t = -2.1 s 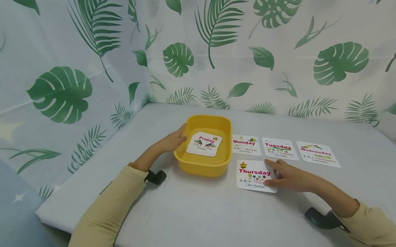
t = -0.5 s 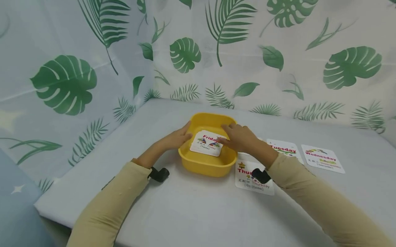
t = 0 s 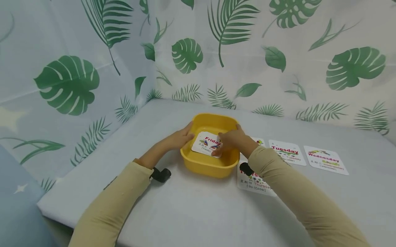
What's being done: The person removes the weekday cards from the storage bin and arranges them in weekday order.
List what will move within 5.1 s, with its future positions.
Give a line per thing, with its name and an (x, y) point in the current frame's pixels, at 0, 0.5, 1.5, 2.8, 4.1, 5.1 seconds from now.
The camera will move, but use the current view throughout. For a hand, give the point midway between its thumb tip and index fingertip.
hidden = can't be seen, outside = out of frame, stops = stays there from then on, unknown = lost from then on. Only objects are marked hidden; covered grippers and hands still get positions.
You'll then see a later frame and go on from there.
Friday card: (209, 144) (211, 145) (215, 129) (310, 176) (310, 189) (313, 189)
right hand: (222, 145) (224, 143) (226, 122) (322, 163) (315, 182) (317, 187)

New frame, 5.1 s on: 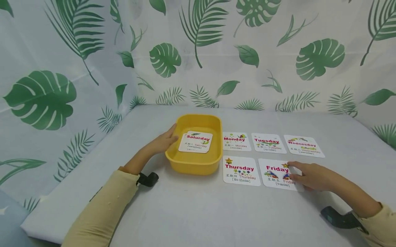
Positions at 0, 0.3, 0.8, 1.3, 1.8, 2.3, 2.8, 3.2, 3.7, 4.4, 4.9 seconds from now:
Saturday card: (196, 142) (196, 142) (196, 142) (192, 143) (193, 142) (192, 141) (192, 141) (193, 143) (192, 142) (194, 133) (204, 117)
right hand: (294, 173) (287, 157) (211, 132) (202, 142) (201, 141) (202, 139) (205, 140) (207, 141) (207, 142) (204, 128) (217, 103)

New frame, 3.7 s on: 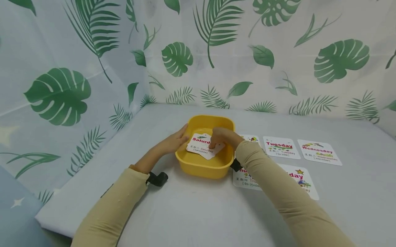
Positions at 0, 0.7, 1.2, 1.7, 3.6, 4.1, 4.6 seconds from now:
Saturday card: (202, 144) (205, 135) (216, 119) (308, 157) (354, 189) stops
right hand: (217, 144) (214, 130) (230, 105) (325, 138) (356, 183) unknown

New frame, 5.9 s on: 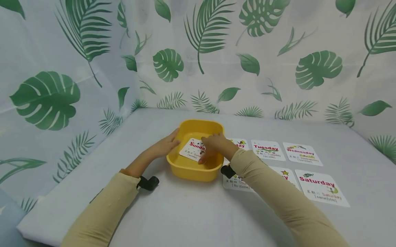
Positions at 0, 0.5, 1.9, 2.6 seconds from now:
Sunday card: (195, 150) (195, 142) (231, 132) (298, 212)
right hand: (208, 151) (206, 139) (250, 131) (313, 198)

